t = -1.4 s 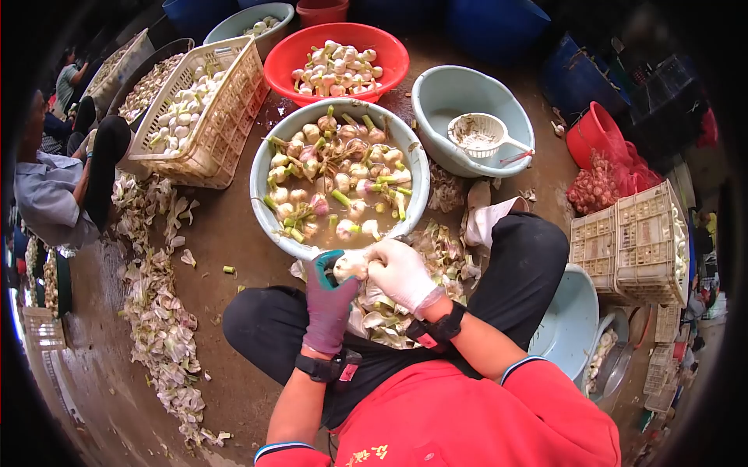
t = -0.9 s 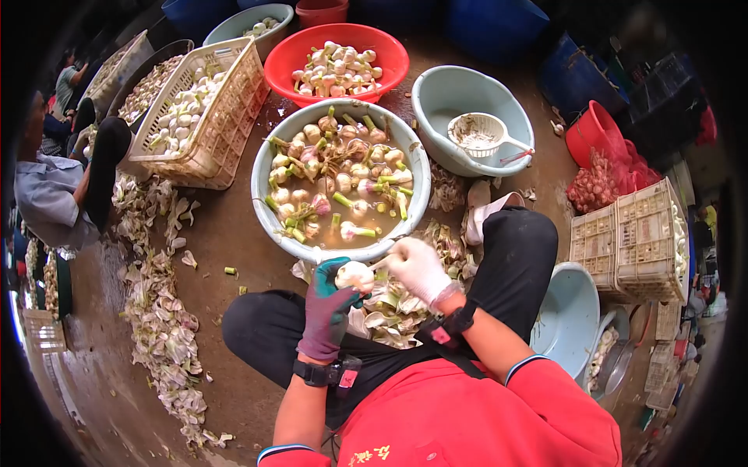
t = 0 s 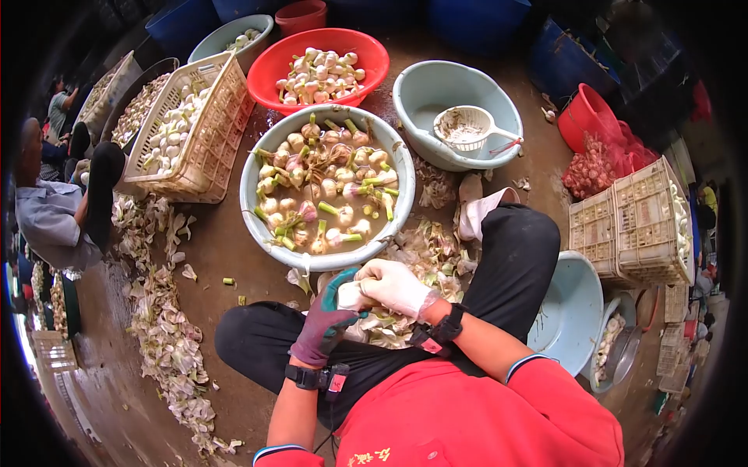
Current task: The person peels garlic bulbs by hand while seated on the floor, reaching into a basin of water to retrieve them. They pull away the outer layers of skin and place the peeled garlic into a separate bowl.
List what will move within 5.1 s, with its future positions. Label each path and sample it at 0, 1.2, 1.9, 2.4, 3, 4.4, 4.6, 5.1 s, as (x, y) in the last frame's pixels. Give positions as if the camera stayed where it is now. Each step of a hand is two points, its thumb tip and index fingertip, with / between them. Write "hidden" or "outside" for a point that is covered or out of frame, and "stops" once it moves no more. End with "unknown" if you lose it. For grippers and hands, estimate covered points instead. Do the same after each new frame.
garlic bulb with green stem: (345, 215) (345, 215) (322, 216) (327, 216) (345, 273) (344, 281) (342, 286) (352, 295)
left hand: (356, 306)/(356, 273) (354, 299)/(349, 280) (360, 283)/(365, 268) (343, 276)/(331, 259) (350, 282)/(342, 265) (336, 287)/(347, 273) (338, 290)/(350, 277) (352, 301)/(361, 281)
right hand: (359, 284)/(357, 284) (363, 298)/(357, 279) (329, 232)/(325, 225) (327, 208)/(321, 208) (351, 275)/(360, 268) (362, 291)/(365, 286) (362, 290)/(362, 287) (369, 289)/(368, 288)

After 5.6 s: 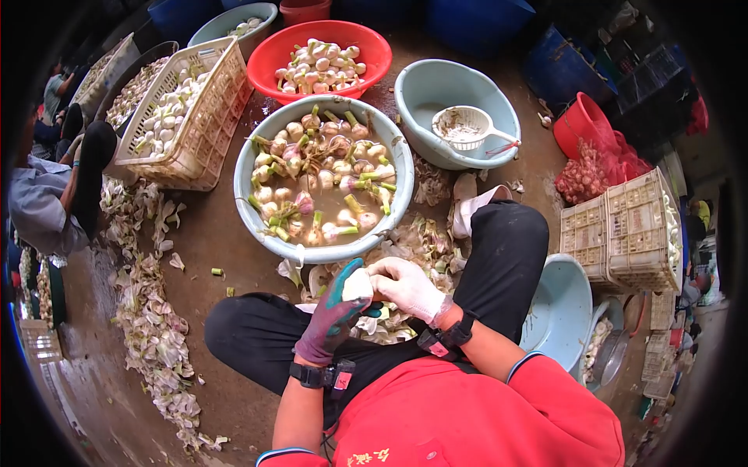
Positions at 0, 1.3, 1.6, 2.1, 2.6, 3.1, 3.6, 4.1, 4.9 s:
garlic bulb with green stem: (356, 286) (348, 296) (338, 281) (345, 283) (366, 285) (344, 129) hidden hidden hidden
pink-streaked garlic bulb with stem: (330, 231) (330, 231) (330, 231) (330, 231) (330, 231) (330, 231) (336, 228) (326, 210) (356, 275)
left hand: (359, 297)/(362, 265) (347, 301)/(355, 270) (344, 286)/(341, 262) (330, 281)/(339, 264) (363, 297)/(354, 270) (352, 274)/(360, 263) (372, 282)/(373, 264) (363, 276)/(357, 257) (361, 286)/(346, 261)
right hand: (372, 280)/(369, 279) (405, 233)/(392, 233) (382, 279)/(383, 278) (400, 280)/(401, 295) (369, 297)/(365, 263) (370, 139)/(348, 156) (334, 234)/(329, 230) (336, 208)/(336, 208) (372, 279)/(371, 279)

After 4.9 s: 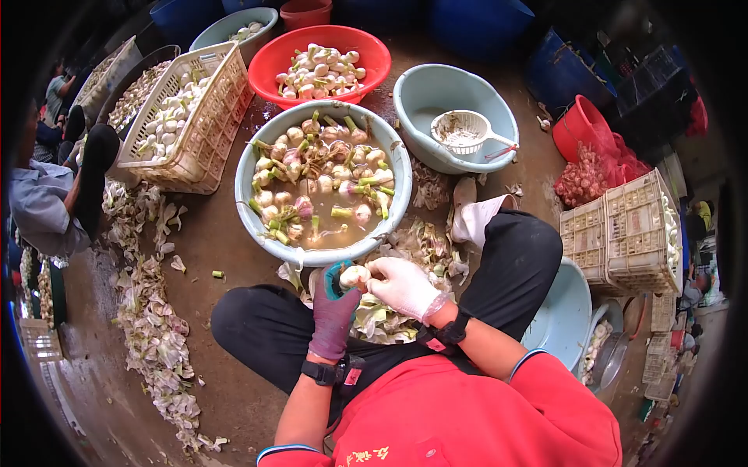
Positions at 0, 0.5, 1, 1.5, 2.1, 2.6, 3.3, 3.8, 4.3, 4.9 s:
pink-streaked garlic bulb with stem: (354, 278) (341, 279) (337, 277) (339, 278) (340, 276) (333, 278) (341, 276) (343, 279) (347, 291) (357, 296)
left hand: (359, 288)/(344, 263) (343, 286)/(328, 266) (341, 283)/(326, 267) (345, 285)/(325, 268) (342, 286)/(321, 268) (328, 286)/(328, 266) (335, 281)/(334, 261) (327, 278)/(342, 262) (336, 285)/(351, 276) (373, 308)/(363, 273)
right hand: (369, 282)/(368, 281) (355, 284)/(359, 278) (348, 284)/(352, 278) (349, 282)/(353, 281) (354, 278)/(356, 279) (394, 262)/(395, 263) (370, 269)/(372, 267) (362, 275)/(358, 269) (363, 282)/(361, 279) (372, 281)/(372, 280)

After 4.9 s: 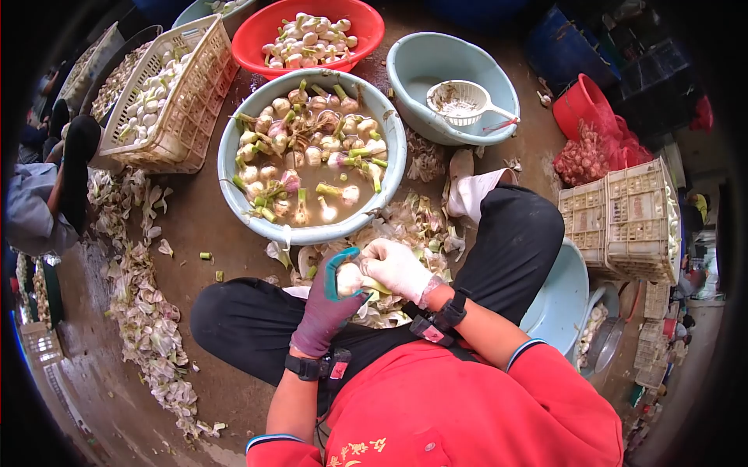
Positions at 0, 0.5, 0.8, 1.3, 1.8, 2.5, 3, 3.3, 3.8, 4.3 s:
pink-streaked garlic bulb with stem: (347, 279) (306, 261) (334, 271) (340, 284) (342, 282) (341, 285) (347, 285) (346, 292) (343, 304) (341, 317)
large garlic bulb with stem: (349, 194) (349, 194) (349, 194) (349, 194) (349, 194) (336, 195) (317, 234) (331, 253) (327, 270) (336, 282)
left hand: (365, 293)/(354, 255) (310, 266)/(304, 236) (342, 280)/(326, 247) (353, 290)/(341, 272) (347, 293)/(337, 258) (332, 257)/(341, 244) (335, 256)/(336, 238) (347, 266)/(334, 241) (339, 277)/(332, 253) (334, 285)/(351, 260)
right hand: (364, 262)/(364, 261) (356, 319)/(367, 320) (376, 263)/(374, 250) (353, 273)/(354, 268) (387, 255)/(388, 253) (343, 206)/(343, 202) (340, 240)/(325, 229) (356, 252)/(356, 240) (351, 254)/(358, 252) (379, 251)/(371, 241)

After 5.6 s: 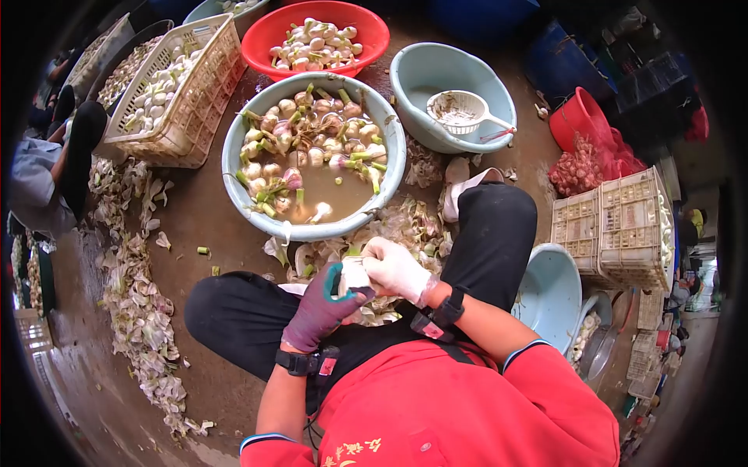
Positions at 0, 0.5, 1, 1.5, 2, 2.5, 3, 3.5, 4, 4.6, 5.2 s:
pink-streaked garlic bulb with stem: hidden (346, 311) (338, 291) (356, 301) (348, 294) (337, 279) (335, 280) (333, 293) (330, 306) (336, 313) (347, 321)
large garlic bulb with stem: (354, 276) (332, 271) (319, 241) (343, 237) hidden hidden hidden hidden hidden hidden hidden
small white garlic bulb: (323, 210) (323, 210) (323, 210) (323, 210) (323, 210) (318, 199) (321, 240) (323, 253) (328, 267) (333, 274) (351, 284)
left hand: (362, 294)/(358, 273) (350, 280)/(347, 259) (341, 271)/(331, 247) (357, 276)/(359, 260) (337, 253)/(351, 245) (327, 249)/(322, 233) (331, 253)/(323, 234) (334, 260)/(319, 245) (332, 280)/(337, 258) (339, 281)/(350, 258) (357, 289)/(367, 275)
right hand: (365, 264)/(365, 265) (372, 229)/(373, 230) (352, 256)/(357, 273) (354, 263)/(345, 236) (323, 202)/(317, 196) (316, 197)/(323, 208) (324, 235)/(331, 240) (337, 248)/(344, 250) (381, 247)/(382, 240) (344, 267)/(349, 266) (353, 281)/(360, 284)

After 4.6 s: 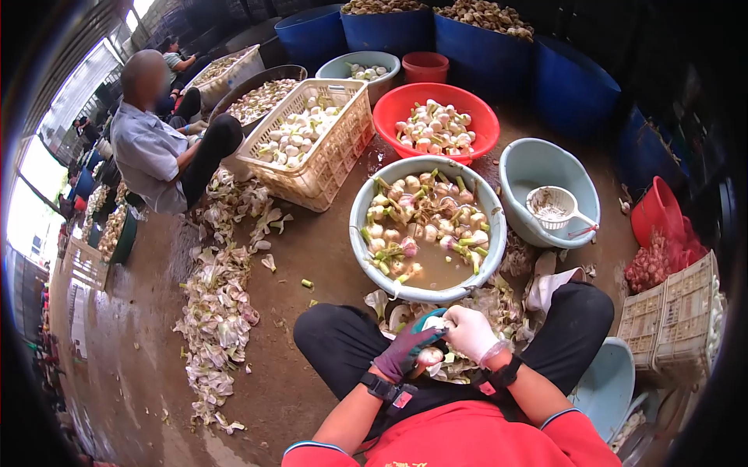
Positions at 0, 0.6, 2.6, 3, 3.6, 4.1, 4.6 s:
pink-streaked garlic bulb with stem: (429, 356) (437, 363) (314, 115) hidden hidden hidden hidden
small white garlic bulb: (435, 326) (448, 336) hidden hidden hidden hidden hidden
tan garlic bulb with stem: (415, 270) (415, 270) (415, 270) (411, 266) (416, 269) (425, 286) (433, 307)
left hand: (441, 331)/(451, 316) (453, 339)/(461, 332) (289, 139)/(297, 145) (381, 271)/(397, 265) (419, 287)/(411, 266) (425, 300)/(416, 278) (434, 317)/(427, 298)
right hand: (444, 323)/(447, 324) (449, 335)/(453, 339) (455, 318)/(459, 313) (412, 282)/(404, 278) (427, 268)/(415, 268) (441, 289)/(442, 292) (446, 308)/(447, 310)

